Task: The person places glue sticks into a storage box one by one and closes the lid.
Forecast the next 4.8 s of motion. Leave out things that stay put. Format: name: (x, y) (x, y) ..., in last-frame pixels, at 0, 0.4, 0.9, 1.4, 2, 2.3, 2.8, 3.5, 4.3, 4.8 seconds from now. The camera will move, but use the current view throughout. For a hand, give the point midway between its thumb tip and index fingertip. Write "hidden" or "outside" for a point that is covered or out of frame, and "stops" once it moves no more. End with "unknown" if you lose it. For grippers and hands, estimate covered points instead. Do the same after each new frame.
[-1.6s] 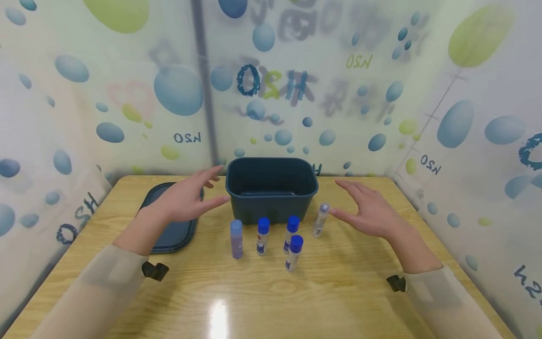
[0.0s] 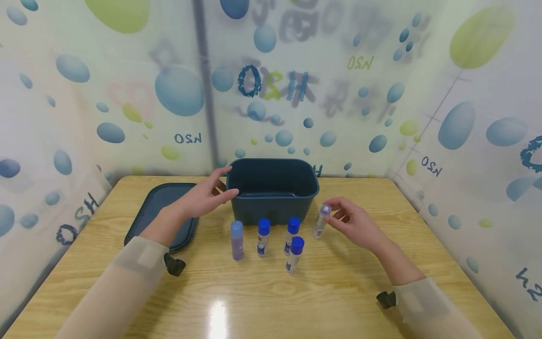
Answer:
clear glue stick with pale cap: (321, 221) (321, 222) (324, 216) (324, 204) (317, 187) (310, 178) (295, 167) (275, 169) (258, 174) (254, 179)
right hand: (320, 213) (320, 214) (322, 208) (323, 195) (318, 174) (311, 165) (295, 153) (272, 156) (255, 162) (250, 168)

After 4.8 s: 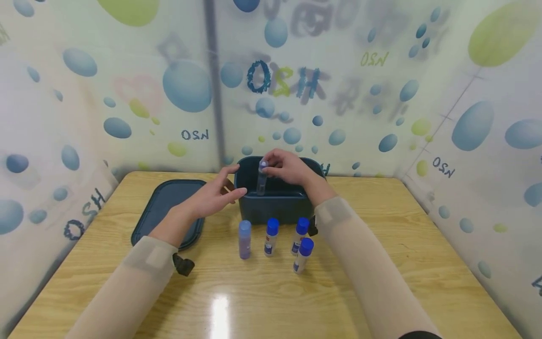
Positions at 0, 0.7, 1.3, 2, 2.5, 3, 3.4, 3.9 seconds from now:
right hand: (258, 167) (255, 174) (254, 173) (255, 168) (260, 155) (281, 164) (301, 186) (310, 216)

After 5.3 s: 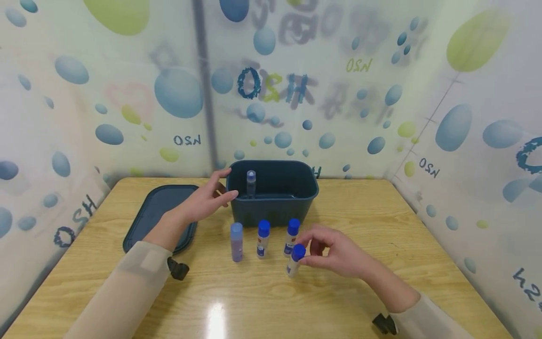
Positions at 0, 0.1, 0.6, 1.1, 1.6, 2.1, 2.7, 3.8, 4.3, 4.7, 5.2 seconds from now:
white glue stick with blue cap: (296, 260) (296, 262) (300, 259) (297, 245) (290, 212) (292, 173) (295, 163) (269, 178) (266, 180) stops
right hand: (294, 254) (295, 255) (299, 251) (298, 235) (294, 199) (297, 158) (296, 148) (265, 165) (262, 169) (261, 174) (261, 174)

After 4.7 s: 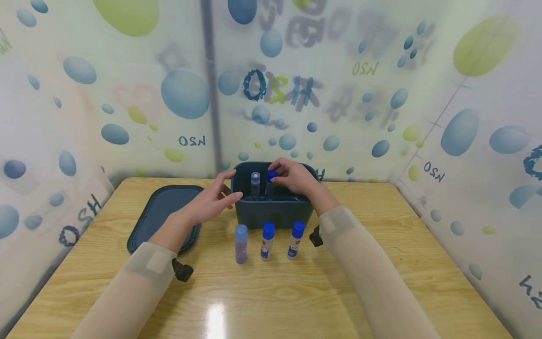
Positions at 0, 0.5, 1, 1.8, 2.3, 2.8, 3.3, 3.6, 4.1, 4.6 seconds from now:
right hand: (266, 175) (266, 175) (269, 169) (291, 171) (307, 186) (313, 209) (304, 228) (298, 231) (294, 233) (293, 232)

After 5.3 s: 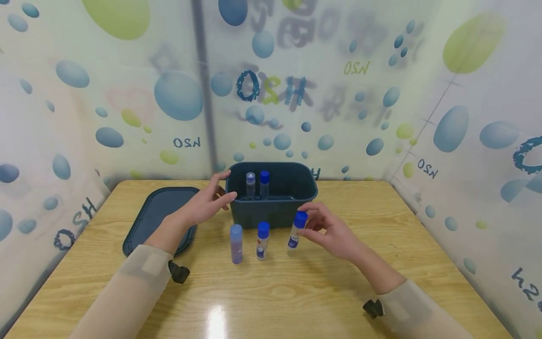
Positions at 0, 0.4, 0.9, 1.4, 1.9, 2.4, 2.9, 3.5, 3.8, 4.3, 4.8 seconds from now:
white glue stick with blue cap: (297, 231) (302, 216) (305, 197) (308, 177) (307, 166) (299, 171) (289, 170) (282, 174) (281, 178) (280, 181) (280, 184)
right hand: (296, 222) (302, 207) (306, 186) (310, 166) (308, 155) (297, 158) (287, 157) (280, 162) (278, 167) (277, 172) (276, 174)

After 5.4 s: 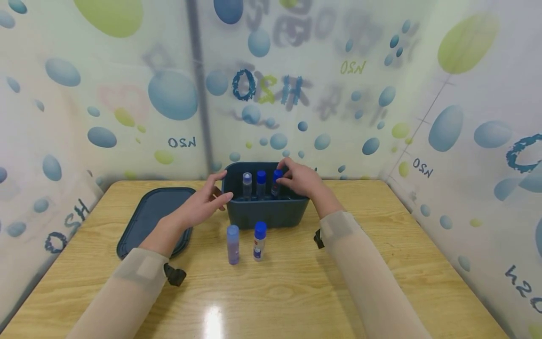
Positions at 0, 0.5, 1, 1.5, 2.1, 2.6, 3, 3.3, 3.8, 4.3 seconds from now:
right hand: (273, 175) (273, 174) (275, 169) (281, 158) (282, 182) (267, 217) (259, 229) stops

